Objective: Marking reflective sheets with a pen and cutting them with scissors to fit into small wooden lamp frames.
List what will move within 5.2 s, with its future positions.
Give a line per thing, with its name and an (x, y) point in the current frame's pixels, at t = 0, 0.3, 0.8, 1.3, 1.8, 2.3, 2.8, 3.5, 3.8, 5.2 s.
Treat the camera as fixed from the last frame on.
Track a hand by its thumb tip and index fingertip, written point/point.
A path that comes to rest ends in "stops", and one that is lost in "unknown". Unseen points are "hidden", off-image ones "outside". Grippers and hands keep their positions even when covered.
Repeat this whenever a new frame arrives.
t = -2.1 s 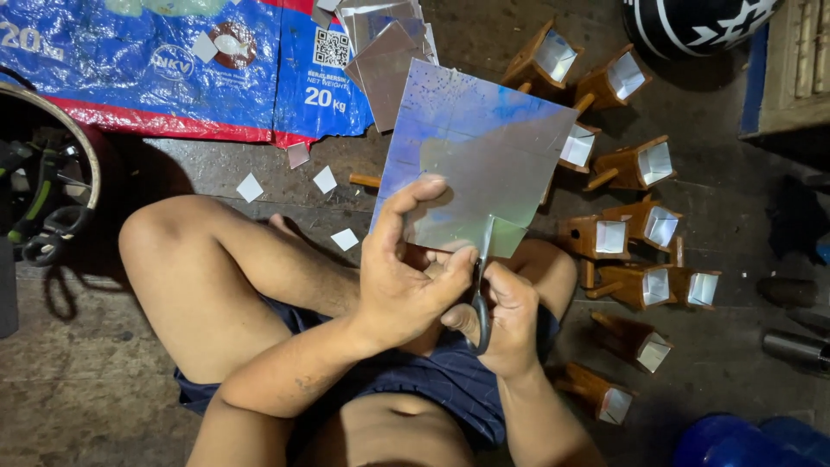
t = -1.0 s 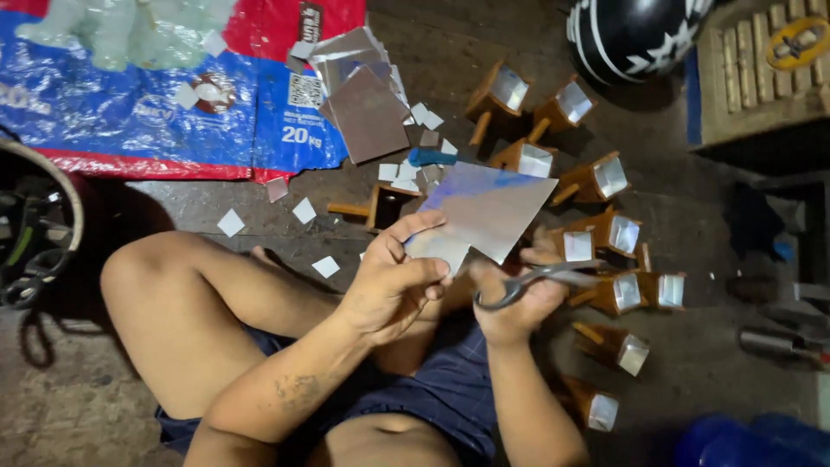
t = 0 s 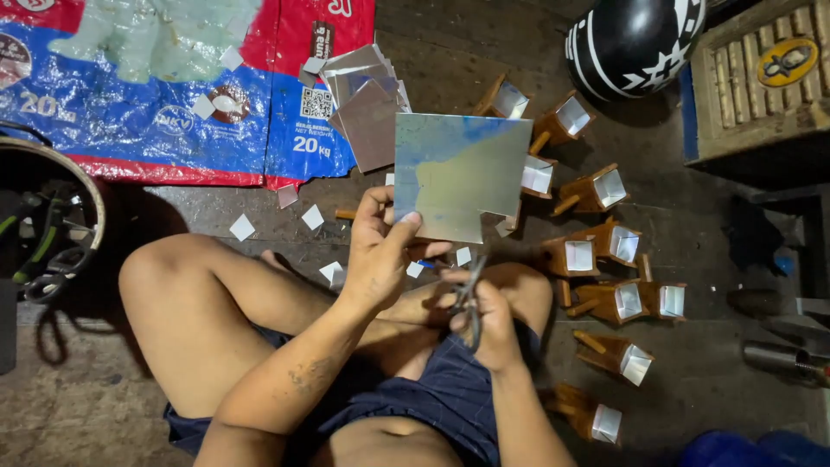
reflective sheet: (459, 174) (469, 181) (472, 185) (466, 188) (468, 188) (468, 185) (467, 184) (465, 187) (422, 167) (428, 173)
black-handled scissors: (469, 296) (449, 292) (462, 293) (461, 297) (460, 299) (459, 294) (457, 289) (460, 293) (449, 304) (459, 286)
left hand: (415, 214)/(408, 191) (431, 234)/(424, 200) (440, 252)/(412, 173) (441, 255)/(425, 178) (442, 258)/(429, 183) (441, 258)/(425, 182) (442, 258)/(426, 180) (441, 259)/(429, 186) (434, 234)/(430, 196) (443, 247)/(430, 199)
right hand: (449, 323)/(448, 276) (422, 317)/(419, 281) (433, 298)/(440, 289) (431, 314)/(429, 281) (429, 312)/(431, 291) (430, 320)/(433, 295) (415, 312)/(425, 292) (419, 313)/(434, 302) (423, 342)/(417, 299) (426, 305)/(425, 269)

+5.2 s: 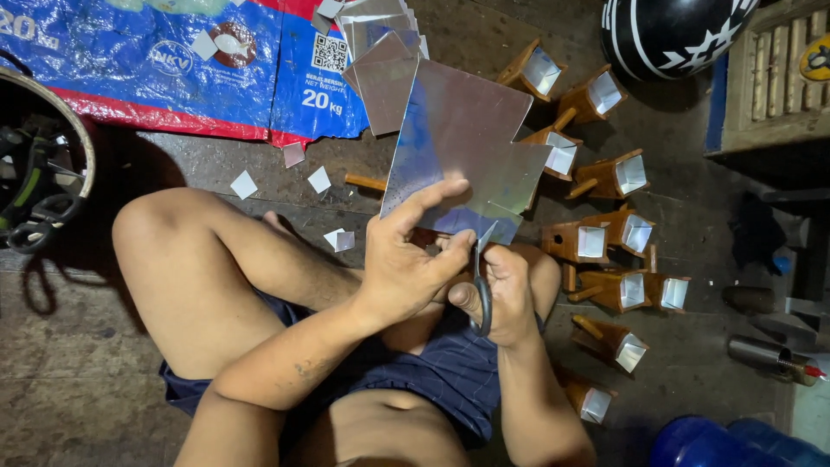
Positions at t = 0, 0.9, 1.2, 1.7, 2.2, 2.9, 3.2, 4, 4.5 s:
reflective sheet: (463, 152) (469, 152) (470, 155) (510, 184) (494, 162) (498, 168) stops
black-handled scissors: (480, 278) (481, 270) (478, 268) (599, 258) (472, 286) (475, 282) (476, 283) (477, 286) (477, 278)
left hand: (471, 236)/(463, 182) (475, 238)/(467, 184) (462, 238)/(455, 180) (460, 233)/(466, 195) (454, 223)/(453, 178) (461, 229)/(459, 192) (461, 230)/(460, 194) (466, 233)/(465, 196) (469, 233)/(467, 193)
right hand: (444, 295)/(443, 255) (431, 295)/(443, 252) (426, 287)/(447, 263) (544, 222)/(596, 233) (453, 302)/(444, 244) (450, 304)/(439, 241) (454, 307)/(439, 236) (441, 303)/(436, 258) (430, 298)/(437, 253)

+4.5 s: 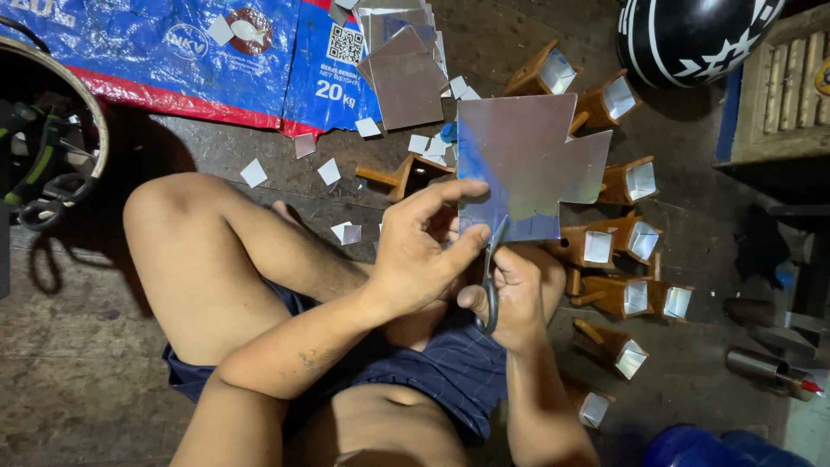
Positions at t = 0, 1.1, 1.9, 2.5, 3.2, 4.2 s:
reflective sheet: (523, 166) (523, 165) (494, 159) (484, 157) (484, 160) (492, 159)
black-handled scissors: (490, 276) (490, 274) (475, 289) (489, 284) (491, 286) (490, 278)
left hand: (485, 231)/(486, 191) (483, 238)/(480, 194) (477, 211)/(472, 181) (480, 224)/(470, 193) (479, 237)/(470, 202) (483, 243)/(478, 202)
right hand: (443, 294)/(450, 249) (431, 290)/(449, 269) (435, 311)/(441, 272) (456, 296)/(452, 255) (445, 301)/(441, 259) (444, 314)/(449, 251)

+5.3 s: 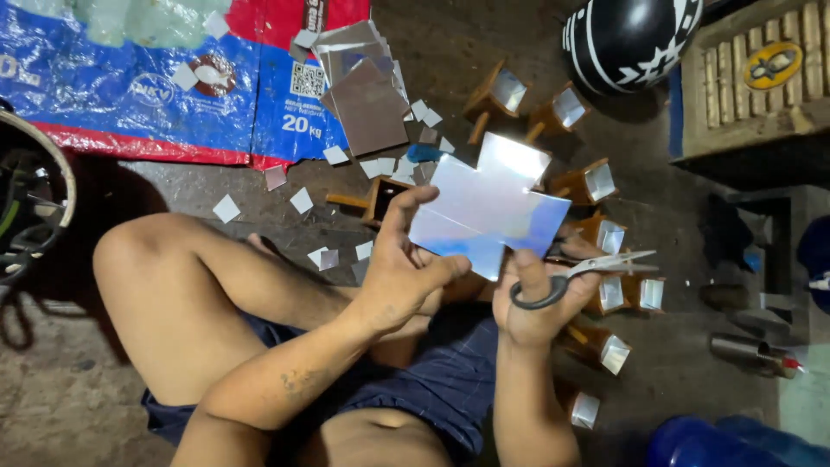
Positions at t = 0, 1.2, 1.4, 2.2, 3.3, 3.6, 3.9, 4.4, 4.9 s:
reflective sheet: (488, 208) (482, 173) (485, 175) (489, 175) (490, 174) (491, 175) (487, 170) (472, 178) (433, 160)
black-handled scissors: (575, 271) (459, 281) (460, 281) (459, 284) (460, 285) (461, 286) (461, 285) (448, 286) (451, 280)
left hand: (458, 261)/(433, 196) (442, 240)/(435, 179) (441, 239)/(435, 179) (445, 243)/(440, 185) (449, 247)/(434, 188) (449, 249)/(433, 188) (448, 248)/(432, 187) (433, 226)/(430, 186) (436, 225)/(430, 194)
right hand: (510, 244)/(562, 250) (435, 306)/(425, 253) (441, 306)/(426, 244) (411, 310)/(417, 264) (395, 320)/(416, 271) (396, 316)/(418, 275) (400, 315)/(420, 279) (404, 334)/(419, 285) (404, 304)/(408, 264)

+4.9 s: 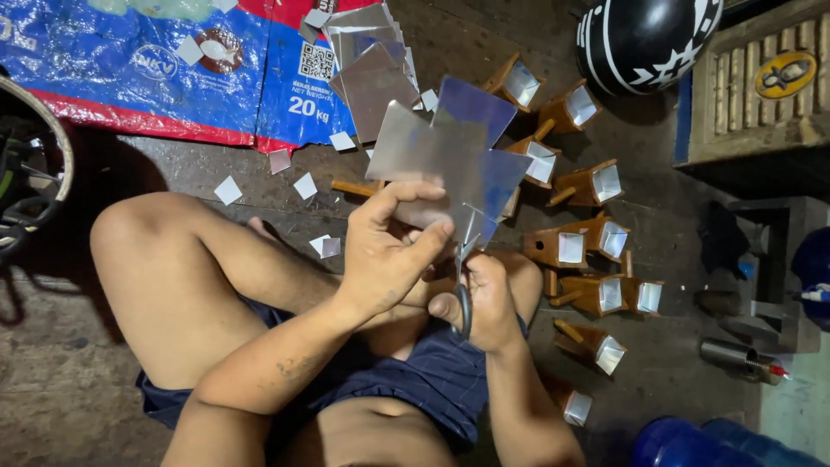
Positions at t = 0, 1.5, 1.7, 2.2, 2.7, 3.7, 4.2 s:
reflective sheet: (450, 161) (450, 167) (449, 166) (452, 164) (450, 176) (330, 140) (339, 135)
black-handled scissors: (462, 283) (461, 279) (459, 278) (459, 275) (463, 275) (461, 241) hidden
left hand: (450, 227)/(445, 196) (455, 236)/(451, 196) (459, 237)/(452, 195) (461, 239)/(455, 195) (448, 233)/(434, 185) (313, 141)/(285, 91) (299, 122)/(282, 107)
right hand: (414, 305)/(418, 264) (420, 315)/(430, 273) (420, 311)/(427, 269) (414, 300)/(423, 259) (417, 292)/(443, 264) (453, 248)/(463, 191) (449, 232)/(452, 227)

